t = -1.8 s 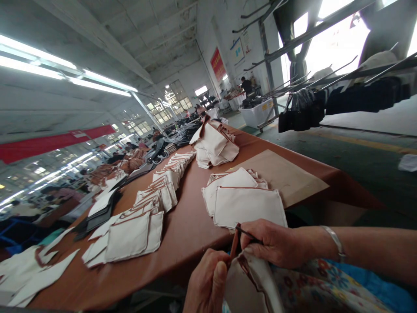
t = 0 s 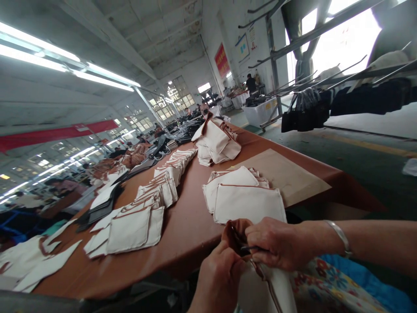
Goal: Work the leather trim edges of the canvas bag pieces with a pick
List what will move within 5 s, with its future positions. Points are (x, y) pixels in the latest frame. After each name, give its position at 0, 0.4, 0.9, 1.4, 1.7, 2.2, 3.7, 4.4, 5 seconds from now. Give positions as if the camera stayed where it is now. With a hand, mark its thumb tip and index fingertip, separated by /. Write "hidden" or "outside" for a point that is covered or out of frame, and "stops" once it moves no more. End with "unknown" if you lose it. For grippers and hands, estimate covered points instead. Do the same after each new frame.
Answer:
thin metal pick with red handle: (251, 249) (246, 212) (227, 215) (233, 222) (237, 227) (234, 234) (233, 226) (236, 224) (239, 228)
cream canvas bag piece with brown trim: (259, 285) (252, 267) (250, 267) (254, 291) (241, 290) (241, 289) (245, 282) (246, 283) (246, 286)
left hand: (245, 261)/(240, 278) (236, 269)/(226, 278) outside/(202, 312) (226, 296)/(216, 285) (219, 310)/(218, 280) (237, 285)/(224, 282) (233, 260)/(230, 272) (233, 261)/(228, 267) (225, 281)/(233, 274)
right hand: (258, 260)/(265, 263) (247, 236)/(246, 234) (234, 239)/(229, 236) unknown

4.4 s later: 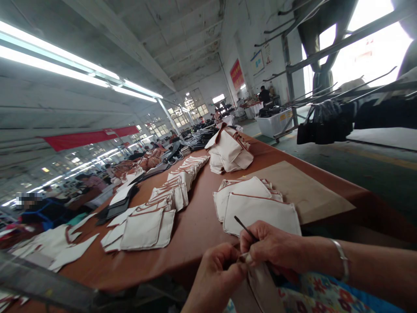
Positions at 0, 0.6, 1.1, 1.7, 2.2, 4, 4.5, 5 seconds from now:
thin metal pick with red handle: (249, 231) (252, 236) (261, 267) (266, 225) hidden (255, 238) (254, 220) (276, 164)
cream canvas bag piece with brown trim: (258, 290) (258, 294) (250, 302) (269, 283) (275, 287) (244, 239) (251, 166) (254, 138)
cream canvas bag piece with brown trim: (262, 214) (262, 214) (262, 214) (262, 214) (262, 214) (262, 214) (262, 214) (260, 204)
left hand: (246, 266)/(240, 272) (237, 285)/(245, 280) (240, 261)/(247, 284) (241, 278)/(239, 289) (247, 269)/(246, 284) unknown
right hand: (253, 263)/(246, 259) (255, 269)/(246, 264) (263, 281)/(259, 283) (260, 237)/(264, 255) (261, 263)/(268, 265) (264, 262)/(270, 268) (254, 229)/(262, 230) (264, 150)/(265, 151)

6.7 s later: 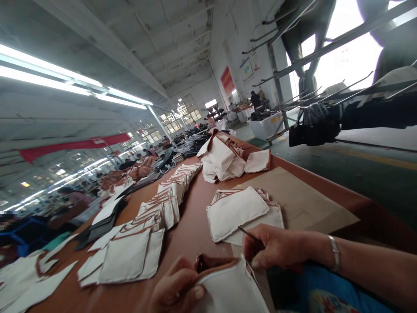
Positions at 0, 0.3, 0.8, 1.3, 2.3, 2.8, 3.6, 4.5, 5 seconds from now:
thin metal pick with red handle: (253, 237) (250, 262) (255, 260) (253, 266) (251, 279) (256, 288) (263, 288) (264, 280) (268, 285)
cream canvas bag piece with brown trim: (229, 289) outside outside outside outside outside outside outside outside
left hand: (202, 289)/(202, 296) (238, 299)/(244, 278) (254, 310)/outside outside outside outside outside outside outside
right hand: (258, 270)/(248, 261) (253, 286)/(248, 287) (256, 288)/(255, 292) outside/(257, 297) outside outside outside outside outside

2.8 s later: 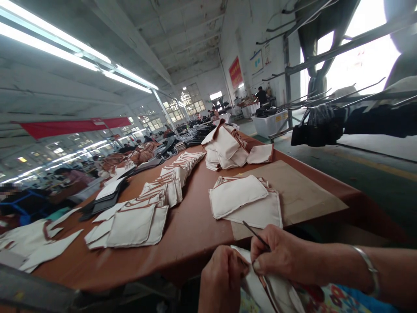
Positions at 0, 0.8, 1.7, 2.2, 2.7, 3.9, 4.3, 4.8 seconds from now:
thin metal pick with red handle: (258, 237) (263, 238) (265, 232) (268, 234) hidden (282, 244) (284, 248) hidden
cream canvas bag piece with brown trim: (268, 287) (279, 291) (278, 284) (279, 287) (281, 292) (283, 287) (277, 279) (268, 278)
left hand: (230, 256)/(236, 269) (242, 267)/(251, 274) (257, 261)/(259, 271) (265, 265)/(261, 273) unknown
right hand: (261, 270)/(258, 272) (262, 271)/(258, 271) (266, 265)/(264, 265) (272, 261)/(268, 264) (284, 273)/(278, 277) (288, 269)/(291, 271) (280, 263)/(284, 267) (304, 299)/(299, 293)

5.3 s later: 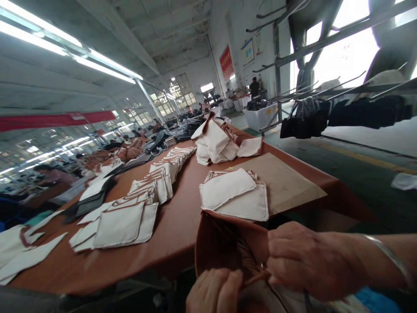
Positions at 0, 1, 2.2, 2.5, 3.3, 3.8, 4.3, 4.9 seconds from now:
thin metal pick with red handle: hidden (250, 216) (248, 225) (245, 218) (255, 216) (254, 220) (256, 221) (257, 222)
cream canvas bag piece with brown trim: (251, 280) (230, 282) (255, 263) (256, 260) (259, 258) (259, 263) (259, 265) (263, 274)
right hand: (277, 278)/(281, 280) (245, 241)/(249, 237) (251, 243)/(250, 242) (245, 238)/(250, 238) (253, 239)/(249, 240) (254, 245)/(249, 246) (254, 249)/(253, 246) (256, 253)/(251, 251)

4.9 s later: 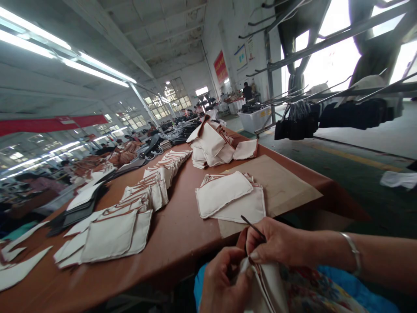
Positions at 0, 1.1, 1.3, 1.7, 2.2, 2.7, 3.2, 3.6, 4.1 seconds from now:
thin metal pick with red handle: (256, 230) (255, 230) (254, 231) (254, 232) (251, 235) (249, 241) (252, 233) (256, 264) hidden
cream canvas bag piece with brown trim: (265, 287) (263, 289) (264, 290) (263, 291) (262, 295) (261, 297) (260, 290) (260, 292) (256, 291)
left hand: (250, 267)/(247, 266) (238, 272)/(240, 256) (247, 279)/(248, 282) (249, 277)/(243, 288) (244, 291)/(240, 285) (243, 281)/(241, 284) (249, 270)/(247, 280) (250, 271)/(244, 287) (252, 272)/(244, 288)
right hand: (256, 263)/(251, 261) (256, 267)/(251, 264) (256, 270)/(251, 267) (255, 270)/(250, 268) (255, 270)/(248, 271) (251, 270)/(252, 270) (252, 265)/(250, 269) (255, 268)/(256, 276) (275, 291)/(254, 288)

